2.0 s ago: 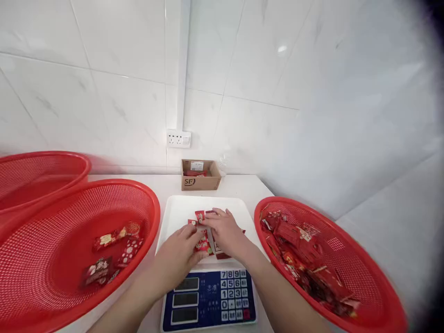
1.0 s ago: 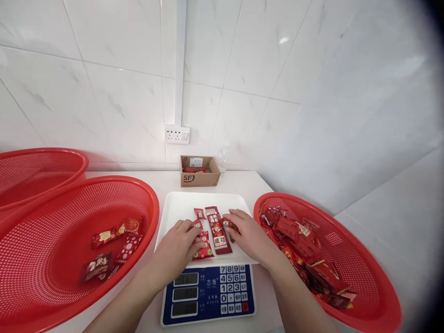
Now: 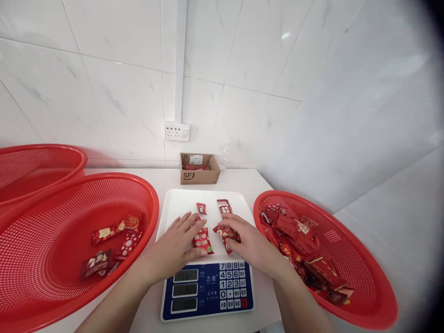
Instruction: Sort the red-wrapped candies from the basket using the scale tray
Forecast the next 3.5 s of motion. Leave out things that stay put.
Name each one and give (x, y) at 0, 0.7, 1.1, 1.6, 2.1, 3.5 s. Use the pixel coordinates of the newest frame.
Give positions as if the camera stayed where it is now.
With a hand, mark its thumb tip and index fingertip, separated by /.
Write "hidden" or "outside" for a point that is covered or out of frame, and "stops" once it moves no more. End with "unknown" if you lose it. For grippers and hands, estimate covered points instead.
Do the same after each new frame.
red snack packet with large white characters: (226, 235) (220, 234) (220, 234) (220, 234) (219, 237) (219, 240)
left hand: (206, 250)/(206, 221) (196, 241)/(207, 227) (188, 243)/(211, 232) (209, 253)/(211, 230) (209, 253)/(211, 228) (205, 255)/(210, 231)
right hand: (232, 240)/(216, 227) (229, 221)/(219, 214) (239, 222)/(223, 218) (226, 221)/(215, 219) (219, 223)/(210, 217) (222, 233)/(214, 218)

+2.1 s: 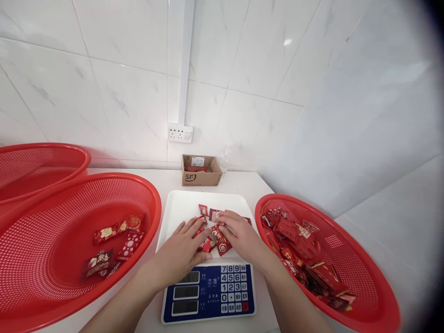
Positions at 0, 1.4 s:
right hand: (222, 226)/(213, 220) (224, 236)/(217, 220)

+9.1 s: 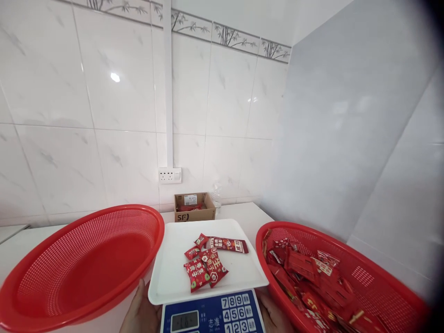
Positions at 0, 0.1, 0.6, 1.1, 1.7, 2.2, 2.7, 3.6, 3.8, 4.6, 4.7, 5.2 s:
red snack packet with green mark: (197, 274) (197, 274) (197, 274) (197, 274) (197, 274) (197, 274) (197, 274) (197, 274) (197, 274) (199, 253) (196, 249) (135, 236)
red snack packet with large white characters: (214, 266) (214, 266) (214, 266) (214, 266) (214, 266) (214, 266) (214, 266) (214, 266) (214, 266) (217, 245) (218, 243) (221, 238)
blue digital scale with white tray: (210, 296) (210, 298) (210, 302) (211, 302) (212, 303) (215, 303) (216, 290) stops
left hand: (151, 280)/(166, 263) (152, 281)/(165, 264) (154, 281)/(158, 266) (147, 277)/(162, 267) (151, 275)/(163, 265) (156, 273)/(171, 264) (171, 269)/(177, 260) (161, 319)/(162, 309) outside/(192, 326) (206, 261)/(208, 240) (203, 253)/(204, 240) (149, 230)/(148, 230)

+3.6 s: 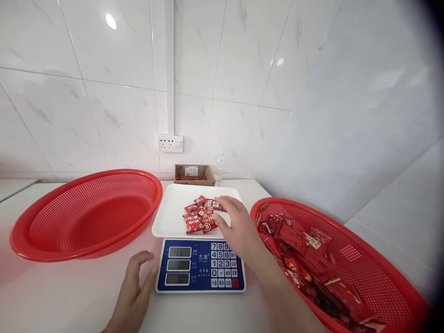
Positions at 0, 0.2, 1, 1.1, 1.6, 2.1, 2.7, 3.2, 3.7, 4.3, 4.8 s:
red snack packet with green mark: (194, 222) (194, 222) (193, 217) (192, 213) (134, 197) (134, 218) stops
red snack packet with large white characters: (208, 219) (208, 219) (210, 211) (211, 210) (215, 205) (216, 206) (212, 210) (212, 214) (212, 209) (222, 204) (201, 207)
small red candy: (201, 201) (201, 201) (201, 201) (201, 201) (201, 201) (201, 201) (201, 201) (206, 203) (144, 188) hidden hidden
small red candy: (191, 208) (191, 208) (191, 208) (191, 208) (191, 208) (199, 204) (145, 193) hidden hidden hidden hidden
left hand: (153, 264)/(155, 257) (167, 285)/(179, 272) (198, 224)/(202, 207) (195, 217)/(198, 207) (143, 193)/(143, 193) (196, 209)/(200, 202) (144, 194)/(146, 193) (205, 205)/(206, 205) (146, 190)/(144, 182) (217, 196)/(210, 206) (196, 191)/(188, 206)
right hand: (216, 213)/(213, 199) (210, 203)/(209, 189) (215, 215)/(202, 203) (216, 213)/(203, 202) (217, 209)/(205, 198) (219, 210)/(207, 199) (213, 212)/(205, 203) (209, 219)/(204, 209) (211, 212)/(203, 203) (207, 200)/(198, 186) (196, 209)/(192, 193)

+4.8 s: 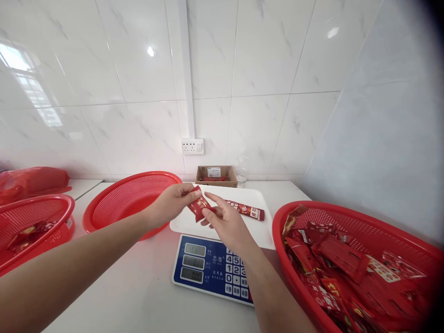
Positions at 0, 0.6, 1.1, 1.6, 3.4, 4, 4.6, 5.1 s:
long red stick packet: (243, 210) (243, 210) (241, 205) (170, 187) hidden hidden hidden hidden
red snack packet with large white characters: (199, 204) (183, 204) (170, 204) hidden hidden hidden hidden hidden
red and yellow snack packet: hidden hidden hidden hidden hidden hidden (264, 187) (209, 210)
small red and white candy: hidden hidden hidden hidden hidden hidden (287, 180) (227, 212)
left hand: (204, 190)/(197, 204) (198, 195)/(199, 189) (230, 208)/(233, 209) (162, 189)/(168, 180) (198, 209)/(195, 184) (198, 213)/(197, 187) (200, 216)/(200, 191) (201, 219)/(207, 200)
right hand: (205, 208)/(204, 192) (260, 192)/(263, 178) (271, 199)/(274, 181) (254, 206)/(256, 186) (348, 243)/(343, 236) (308, 238)/(308, 227) (274, 184)/(272, 176) (228, 216)/(229, 192)

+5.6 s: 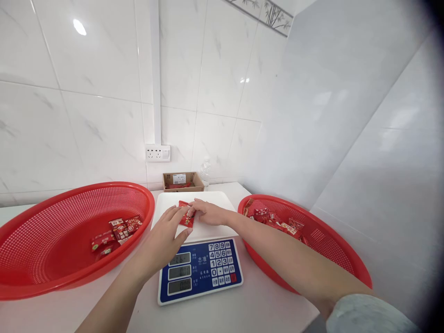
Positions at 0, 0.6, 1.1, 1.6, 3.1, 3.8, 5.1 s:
red patterned snack packet: hidden hidden hidden hidden (215, 212) (214, 224) hidden
left hand: (190, 226)/(194, 209) (194, 233)/(192, 222) (196, 228)/(194, 217) (195, 228)/(191, 214) (198, 224)/(198, 212) (191, 231)/(193, 230) (188, 226)/(190, 227)
right hand: (198, 217)/(187, 220) (204, 215)/(194, 207) (261, 235)/(253, 220) unknown

